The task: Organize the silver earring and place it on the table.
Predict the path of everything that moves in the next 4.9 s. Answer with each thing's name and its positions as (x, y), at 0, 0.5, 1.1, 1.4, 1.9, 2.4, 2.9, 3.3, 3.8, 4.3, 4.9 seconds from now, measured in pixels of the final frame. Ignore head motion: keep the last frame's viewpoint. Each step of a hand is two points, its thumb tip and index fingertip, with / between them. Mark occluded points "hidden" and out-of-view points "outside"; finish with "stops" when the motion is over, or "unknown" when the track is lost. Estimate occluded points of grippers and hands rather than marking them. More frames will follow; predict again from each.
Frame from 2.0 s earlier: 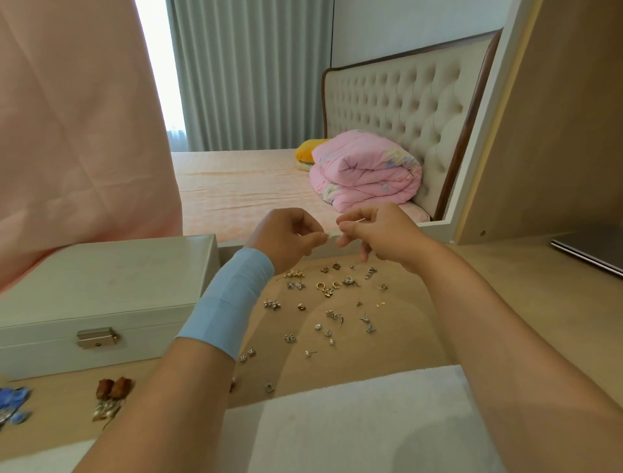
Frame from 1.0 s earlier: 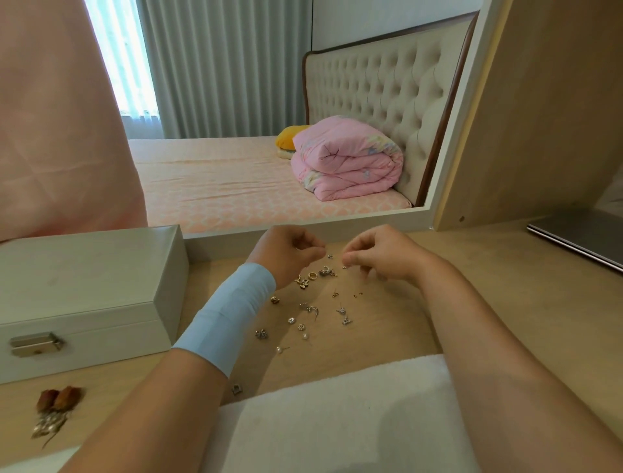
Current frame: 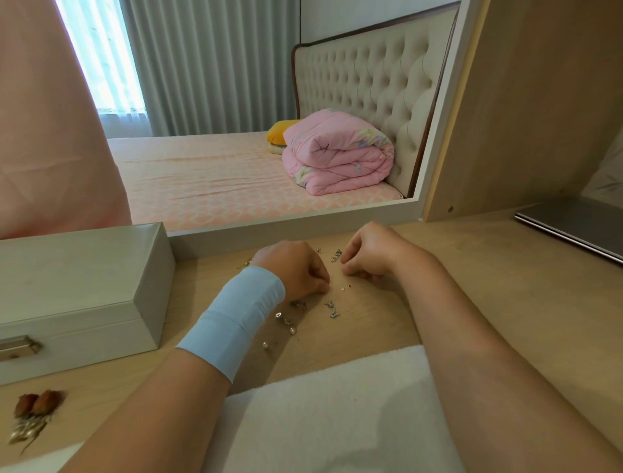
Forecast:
small gold earring: (290, 280) (290, 280) (292, 281) (295, 283) (302, 285) (268, 297) stops
left hand: (330, 282)/(330, 280) (279, 244)/(281, 245) (271, 256)/(273, 253) (277, 264)/(278, 263) (270, 264)/(271, 263) (259, 252)/(260, 253) (251, 243)/(252, 245) (248, 288)/(244, 288) (255, 331)/(254, 324) (275, 254)/(265, 244) (259, 244)/(253, 247)
right hand: (344, 274)/(342, 265) (320, 254)/(312, 250) (298, 282)/(292, 280) (304, 279)/(295, 277) (309, 283)/(298, 285) (276, 287)/(263, 266) (246, 331)/(242, 327) (254, 315)/(242, 304) (278, 269)/(274, 258) (268, 245)/(273, 231) (287, 272)/(287, 267)

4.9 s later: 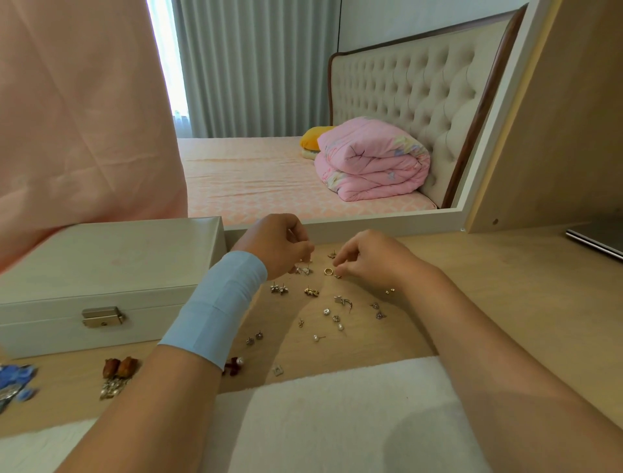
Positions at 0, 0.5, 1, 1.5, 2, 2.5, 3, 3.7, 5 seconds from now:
square silver earring: hidden hidden (309, 266) (282, 368) (288, 370) stops
left hand: (312, 242)/(306, 245) (308, 246)/(302, 249) (300, 252)/(295, 252) (275, 284)/(276, 284) (307, 262)/(302, 264) (345, 301)/(348, 300) (330, 304)/(334, 297) (264, 258)/(267, 256) (297, 296)/(307, 297)
right hand: (334, 271)/(334, 267) (340, 263)/(339, 266) (310, 268)/(312, 268) (286, 371)/(282, 363) (300, 263)/(293, 265) (352, 277)/(352, 269) (339, 281)/(340, 275) (297, 309)/(293, 305) (377, 268)/(374, 268)

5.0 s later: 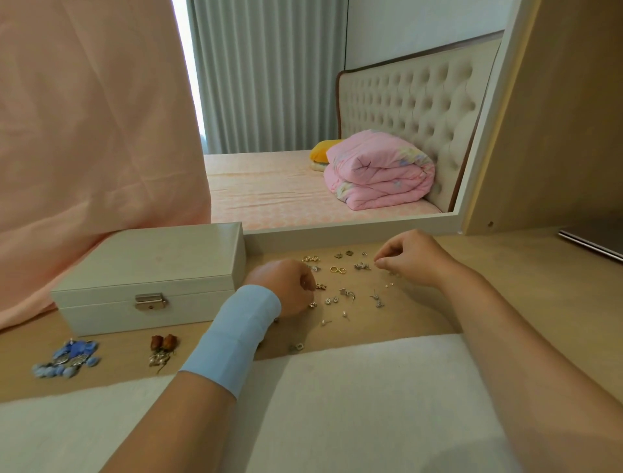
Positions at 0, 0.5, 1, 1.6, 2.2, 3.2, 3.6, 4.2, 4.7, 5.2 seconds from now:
left hand: (306, 288)/(315, 289) (310, 248)/(326, 251) (274, 256)/(298, 254) (302, 281)/(312, 276) (342, 260)/(349, 261) (321, 250)/(332, 250) (337, 252)/(347, 251) (332, 240)/(333, 235) (314, 249)/(313, 249) (342, 264)/(342, 264)
right hand: (376, 264)/(373, 263) (355, 280)/(352, 278) (322, 262)/(317, 259) (324, 267)/(320, 268) (406, 258)/(392, 252) (367, 258)/(365, 253) (368, 253)/(367, 256) (340, 229)/(337, 237) (354, 283)/(352, 281) (373, 255)/(372, 253)

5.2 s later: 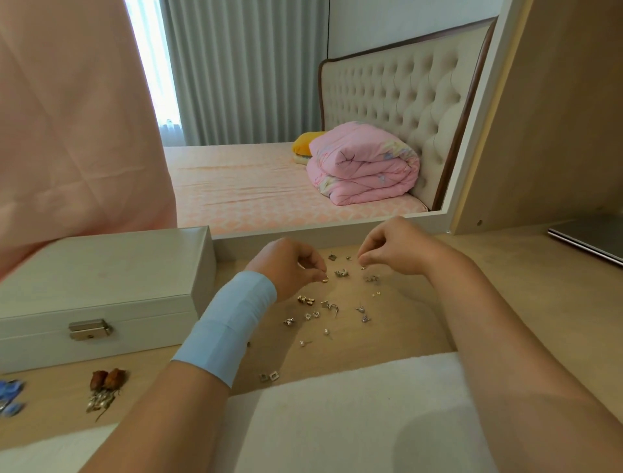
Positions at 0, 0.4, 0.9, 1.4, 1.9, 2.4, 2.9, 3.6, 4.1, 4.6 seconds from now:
silver hook earring: (330, 306) (330, 306) (330, 306) (330, 306) (330, 306) (330, 306) (330, 306) (297, 261) (341, 267) (345, 277)
left hand: (323, 274)/(324, 275) (347, 290)/(349, 288) (316, 265)/(328, 268) (320, 263)/(330, 262) (330, 254)/(327, 250) (296, 266)/(299, 265) (278, 300)/(288, 293) (295, 261)/(291, 264) (345, 271)/(345, 270) (338, 273)/(341, 264)
right hand: (358, 262)/(357, 260) (362, 272)/(357, 259) (345, 263)/(331, 263) (349, 261)/(343, 261) (340, 245)/(336, 238) (336, 266)/(339, 271) (312, 269)/(315, 273) (325, 285)/(325, 284) (349, 267)/(340, 266) (351, 259)/(340, 253)

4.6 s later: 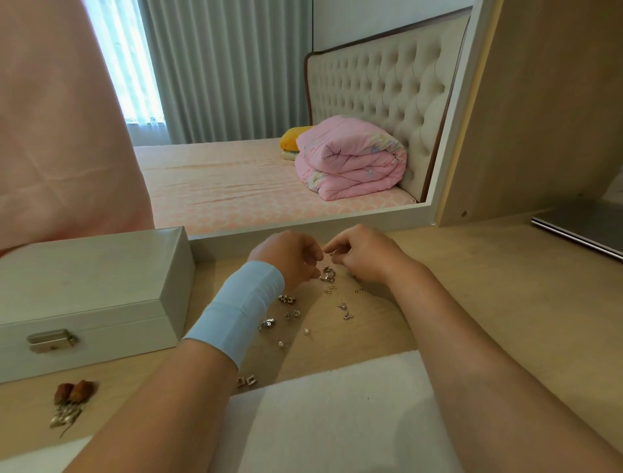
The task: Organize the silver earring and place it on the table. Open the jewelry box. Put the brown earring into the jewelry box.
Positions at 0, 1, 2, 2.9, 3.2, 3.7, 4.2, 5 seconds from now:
white jewelry box: (88, 300) (88, 300) (72, 303) (112, 274) (114, 271) (117, 267) (117, 272) (82, 269)
left hand: (319, 271)/(322, 261) (38, 341)/(1, 373) (53, 331)/(35, 360) outside outside outside/(1, 282) outside (18, 426)/(32, 417)
right hand: (333, 255)/(321, 250) (76, 322)/(77, 276) (71, 292)/(91, 246) (143, 165)/(172, 195) (147, 161)/(180, 188) (164, 191)/(180, 193) (161, 203)/(201, 186) (62, 408)/(43, 405)

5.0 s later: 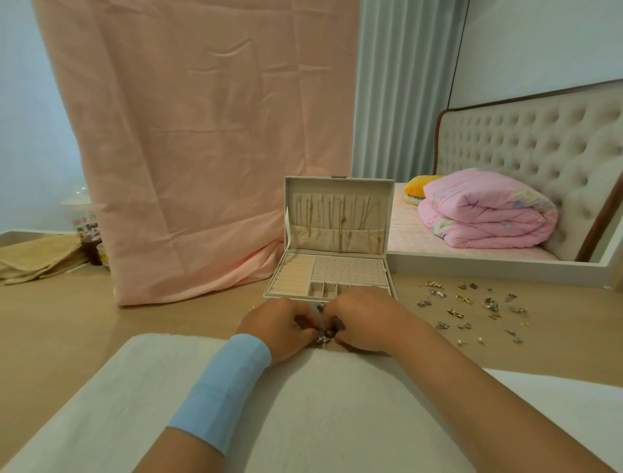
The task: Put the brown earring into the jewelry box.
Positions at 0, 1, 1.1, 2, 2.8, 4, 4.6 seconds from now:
brown dangling earring: (327, 334) (329, 312) (324, 297) (310, 291) (316, 292) stops
brown dangling earring: (319, 334) (319, 334) (319, 334) (319, 334) (319, 334) (314, 329) (330, 265)
left hand: (314, 330)/(319, 328) (329, 319)/(326, 314) (327, 304)/(322, 297) (306, 291)/(310, 280) (311, 305)/(314, 287) (315, 337)/(313, 327) (318, 280)/(322, 272)
right hand: (336, 328)/(322, 324) (331, 315)/(327, 310) (325, 299)/(320, 292) (314, 291)/(306, 284) (320, 284)/(316, 282) (319, 331)/(320, 328) (331, 265)/(326, 257)

